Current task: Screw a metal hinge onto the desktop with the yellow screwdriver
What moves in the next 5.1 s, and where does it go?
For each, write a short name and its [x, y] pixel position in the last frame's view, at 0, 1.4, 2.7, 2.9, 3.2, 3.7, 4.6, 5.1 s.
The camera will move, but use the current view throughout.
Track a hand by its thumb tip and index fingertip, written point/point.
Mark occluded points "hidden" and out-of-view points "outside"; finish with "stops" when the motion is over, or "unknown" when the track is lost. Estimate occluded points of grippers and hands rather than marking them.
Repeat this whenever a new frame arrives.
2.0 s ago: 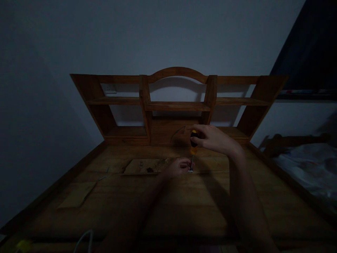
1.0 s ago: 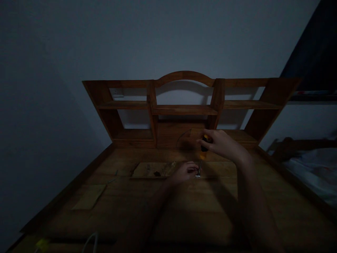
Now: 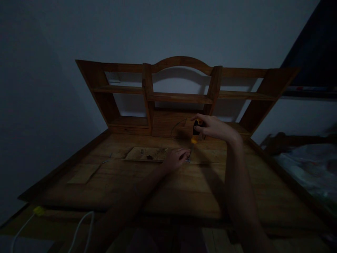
left hand: [188, 154]/[191, 153] [191, 162]/[192, 153] stops
right hand: [197, 128]/[192, 121] [192, 128]/[192, 124] [197, 130]/[191, 118] [198, 131]/[191, 118] [191, 128]/[191, 123] [189, 126]/[197, 127] [190, 127]/[193, 125] [191, 125]/[192, 124]

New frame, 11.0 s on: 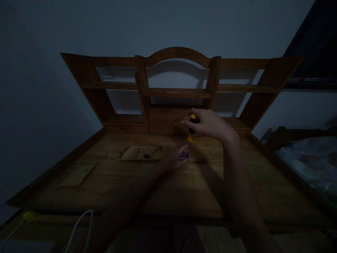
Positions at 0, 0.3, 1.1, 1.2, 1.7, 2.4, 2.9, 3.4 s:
left hand: [188, 159]/[189, 146] [188, 160]/[189, 145] [188, 160]/[189, 146] [188, 159]/[188, 145] [188, 159]/[189, 146] [188, 156]/[189, 147] [186, 152]/[188, 147] [188, 156]/[189, 149]

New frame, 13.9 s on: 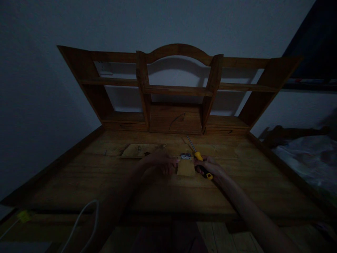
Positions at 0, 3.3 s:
yellow and black screwdriver: [200, 159] [188, 134]
right hand: [192, 163]/[195, 165] [184, 131]/[191, 122]

